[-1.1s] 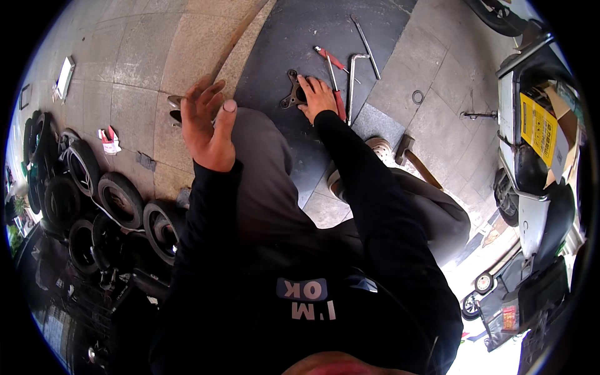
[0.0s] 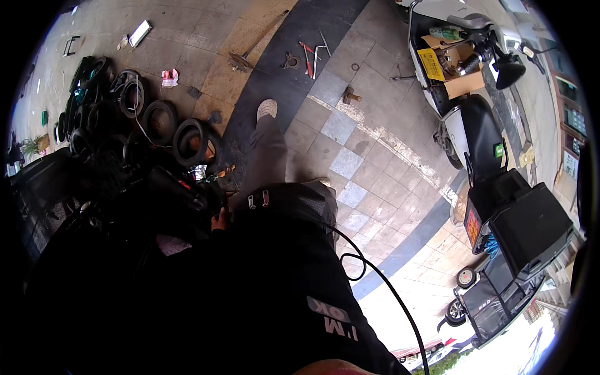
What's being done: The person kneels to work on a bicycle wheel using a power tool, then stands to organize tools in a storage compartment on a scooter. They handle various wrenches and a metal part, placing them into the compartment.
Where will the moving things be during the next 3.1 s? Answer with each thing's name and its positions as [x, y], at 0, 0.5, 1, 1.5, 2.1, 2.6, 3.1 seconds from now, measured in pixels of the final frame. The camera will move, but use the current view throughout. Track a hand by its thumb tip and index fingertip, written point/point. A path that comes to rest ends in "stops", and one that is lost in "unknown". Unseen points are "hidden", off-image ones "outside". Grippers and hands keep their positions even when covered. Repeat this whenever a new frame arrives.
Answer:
left hand: [225, 207]/[224, 211] [248, 212]/[237, 201] [402, 188]/[396, 179] [461, 255]/[465, 249] [516, 241]/[519, 237] unknown
right hand: [348, 258]/[349, 260] [358, 288]/[351, 285] [351, 297]/[346, 298] [394, 305]/[391, 309] [456, 273]/[454, 275] [543, 202]/[546, 206] unknown

